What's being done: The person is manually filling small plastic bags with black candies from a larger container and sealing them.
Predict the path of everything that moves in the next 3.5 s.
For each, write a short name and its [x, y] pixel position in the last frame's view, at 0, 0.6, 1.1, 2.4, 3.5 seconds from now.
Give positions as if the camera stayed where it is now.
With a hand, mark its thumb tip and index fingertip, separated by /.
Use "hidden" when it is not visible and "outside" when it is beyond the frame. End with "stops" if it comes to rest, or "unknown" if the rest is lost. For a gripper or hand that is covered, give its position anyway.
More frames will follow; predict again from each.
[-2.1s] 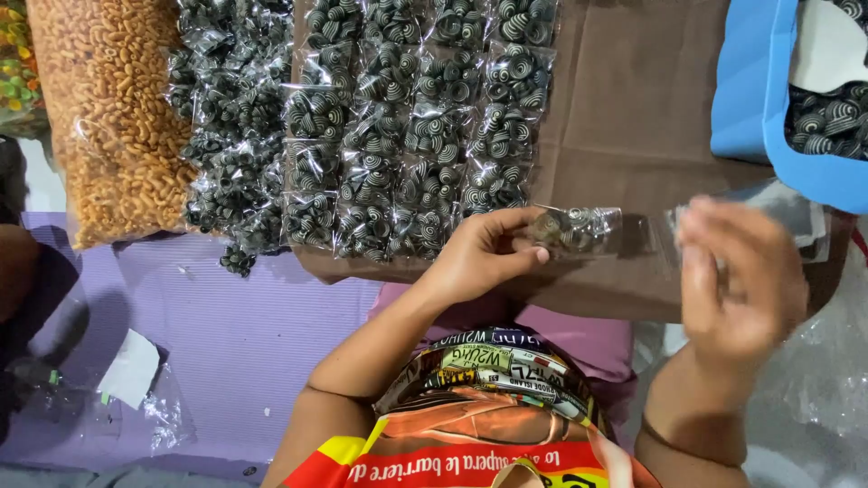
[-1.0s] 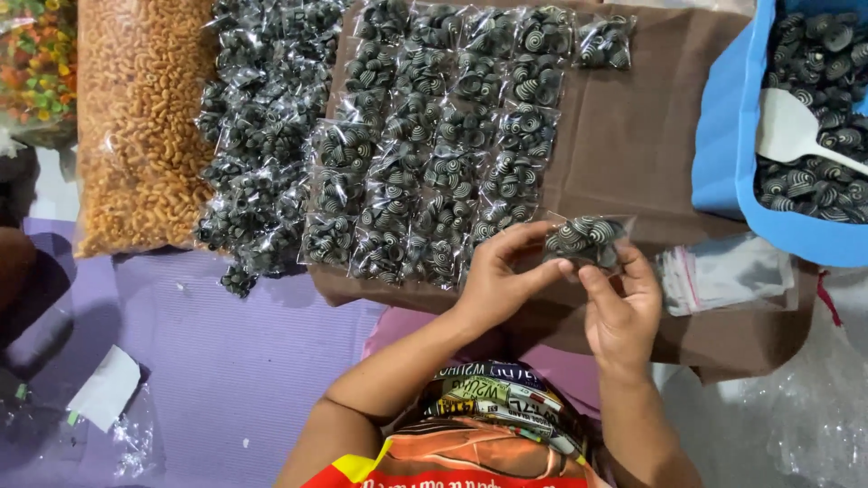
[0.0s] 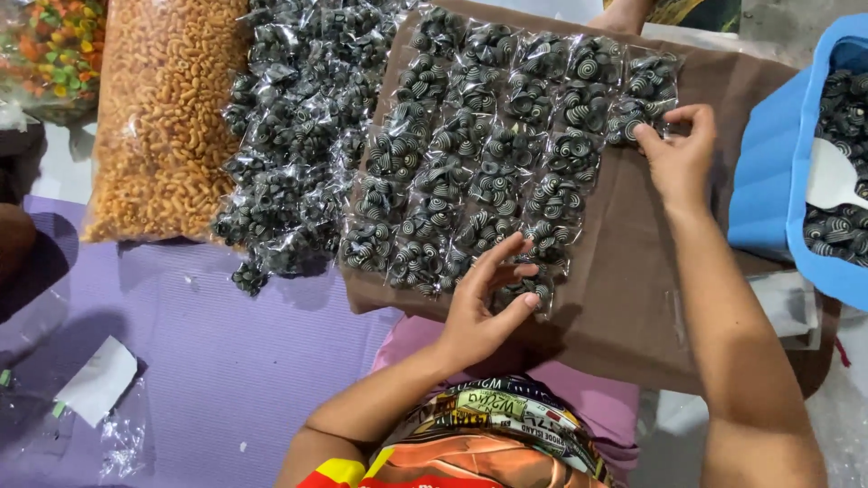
left hand: [534, 296]/[518, 235] [562, 320]/[561, 270] [656, 349]/[678, 315] [640, 287]/[635, 274] [649, 314]/[653, 254]
right hand: [640, 126]/[669, 120] [635, 158]/[656, 132] [717, 330]/[743, 317] [644, 321]/[666, 294] [672, 314]/[677, 315]

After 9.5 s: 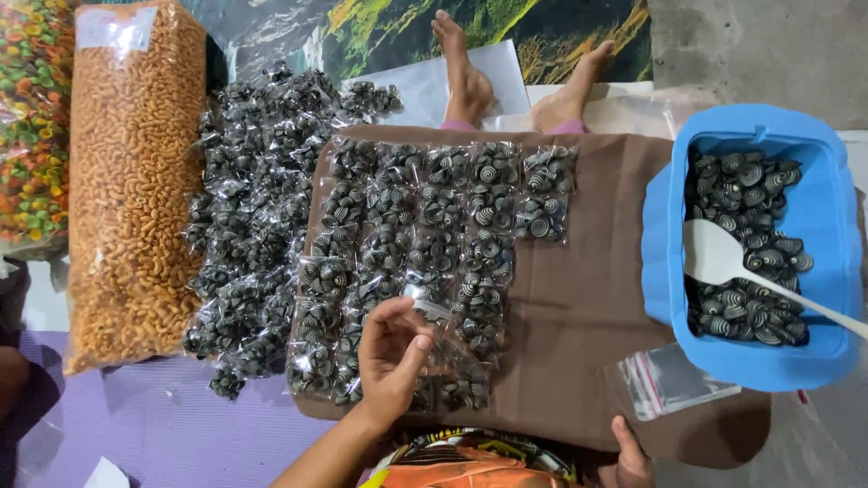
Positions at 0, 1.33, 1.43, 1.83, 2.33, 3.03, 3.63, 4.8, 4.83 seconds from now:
small clear plastic bag: [445, 342] [451, 405] [463, 394] [515, 393] [555, 374] [550, 352] [557, 353] [564, 357] [564, 357]
left hand: [425, 335]/[413, 304] [432, 391]/[419, 365] [449, 378]/[439, 348] [506, 366]/[499, 331] [544, 372]/[529, 315] [529, 367]/[514, 308] [514, 361]/[528, 329] [540, 374]/[548, 324] [540, 376]/[548, 321]
right hand: [618, 418]/[623, 476] [630, 414]/[608, 381] [637, 427]/[602, 408] [620, 463]/[609, 444] [602, 421]/[617, 362] [561, 386]/[575, 369] [555, 369]/[562, 370] [563, 384]/[560, 389] [561, 387]/[559, 391]

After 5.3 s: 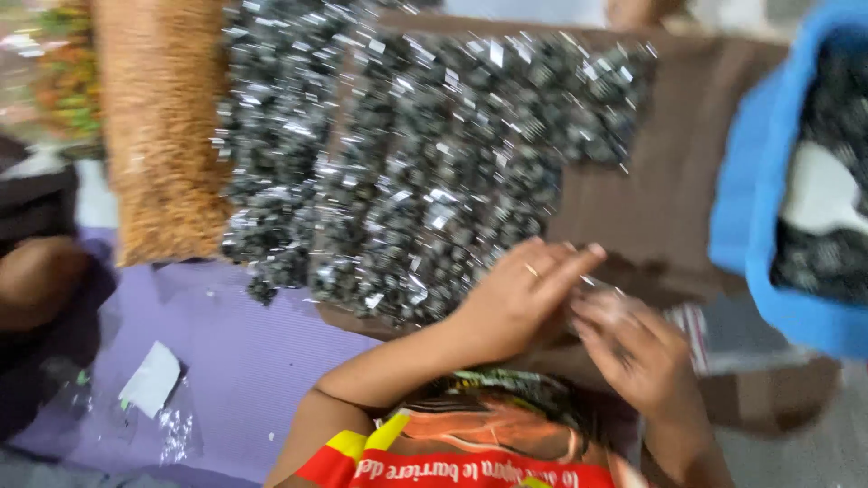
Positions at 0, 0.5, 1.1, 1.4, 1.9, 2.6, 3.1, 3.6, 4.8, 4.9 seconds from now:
small clear plastic bag: [594, 298] [600, 309] [594, 314] [580, 314] [546, 287] [539, 292] [539, 287] [540, 286] [717, 175] [721, 181]
white plastic spoon: [830, 201] [830, 201] [830, 201] [830, 201] [830, 201] outside outside [844, 221] outside outside
left hand: [577, 289]/[593, 251] [578, 313]/[606, 253] [576, 321]/[602, 255] [565, 319]/[586, 252] [544, 301]/[548, 227] [540, 301]/[540, 229] [538, 300]/[540, 227] [540, 297]/[540, 224] [717, 235]/[725, 142] [723, 239]/[746, 162]
right hand: [583, 324]/[577, 311] [595, 313]/[581, 303] [583, 332]/[571, 314] [589, 346]/[587, 324] outside outside outside outside outside outside

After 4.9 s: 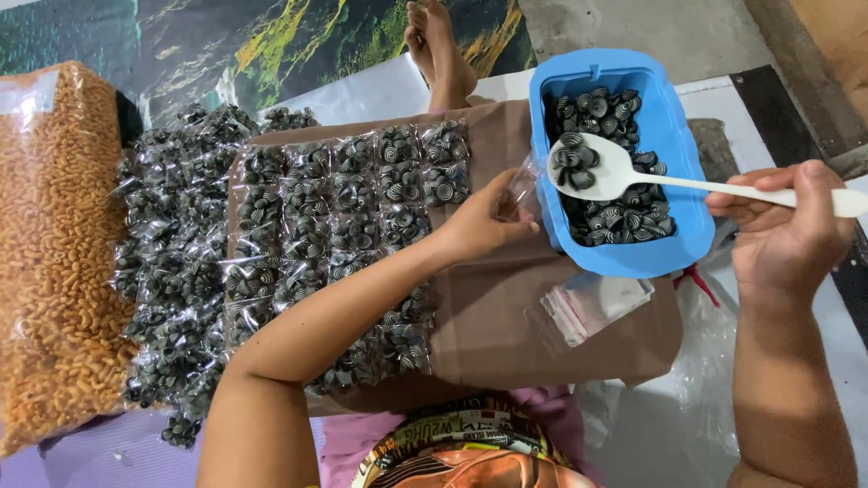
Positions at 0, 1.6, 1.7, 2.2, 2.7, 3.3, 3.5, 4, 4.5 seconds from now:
small clear plastic bag: [522, 190] [487, 225] [493, 226] [489, 207] [495, 217] [503, 220] [509, 229] [510, 225] [489, 204]
white plastic spoon: [642, 178] [677, 196] [655, 194] [640, 212] [643, 218] [672, 200] [655, 188] [618, 183] [622, 188]
left hand: [537, 227]/[534, 175] [506, 254]/[504, 207] [499, 263]/[500, 197] [495, 247]/[496, 200] [500, 246]/[505, 212] [505, 260]/[512, 227] [510, 269]/[520, 237] [514, 264]/[523, 231] [501, 242]/[505, 204]
right hand: [804, 170]/[761, 189] [792, 218]/[769, 198] [782, 199]/[752, 201] [775, 200]/[739, 207] [776, 200]/[741, 210] [796, 204]/[767, 205] [795, 188]/[767, 187] [726, 218]/[725, 244] unknown

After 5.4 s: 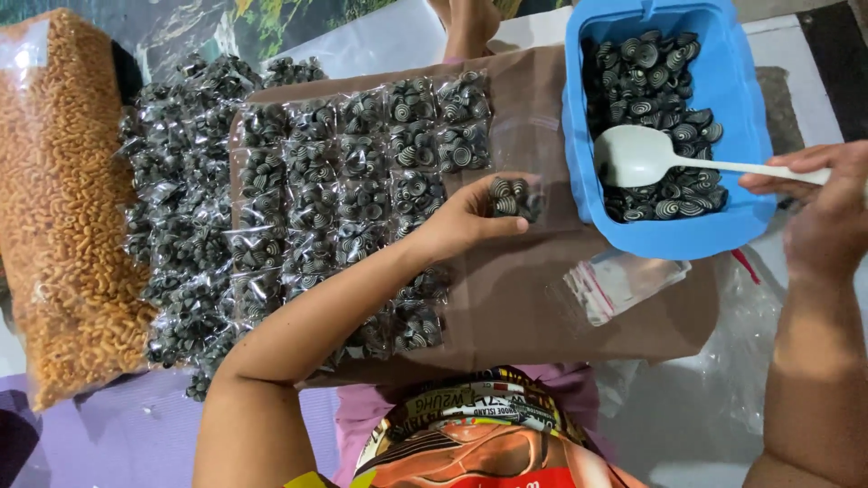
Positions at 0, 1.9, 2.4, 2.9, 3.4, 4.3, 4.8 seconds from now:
small clear plastic bag: [515, 186] [525, 193] [514, 188] [515, 185] [515, 190] [530, 204] [534, 203]
white plastic spoon: [678, 161] [712, 140] [705, 121] [695, 134] [673, 145] [701, 139] [657, 161]
left hand: [525, 228]/[538, 184] [525, 232]/[534, 193] [517, 228]/[526, 184] [518, 224]/[525, 182] [517, 227]/[529, 191] [531, 240]/[541, 213] [534, 238]/[547, 205]
right hand: [844, 148]/[799, 167] [863, 183]/[815, 186] [802, 156]/[759, 163] outside/[803, 137] [838, 110]/[781, 134] outside/[828, 133] [853, 224]/[806, 215]

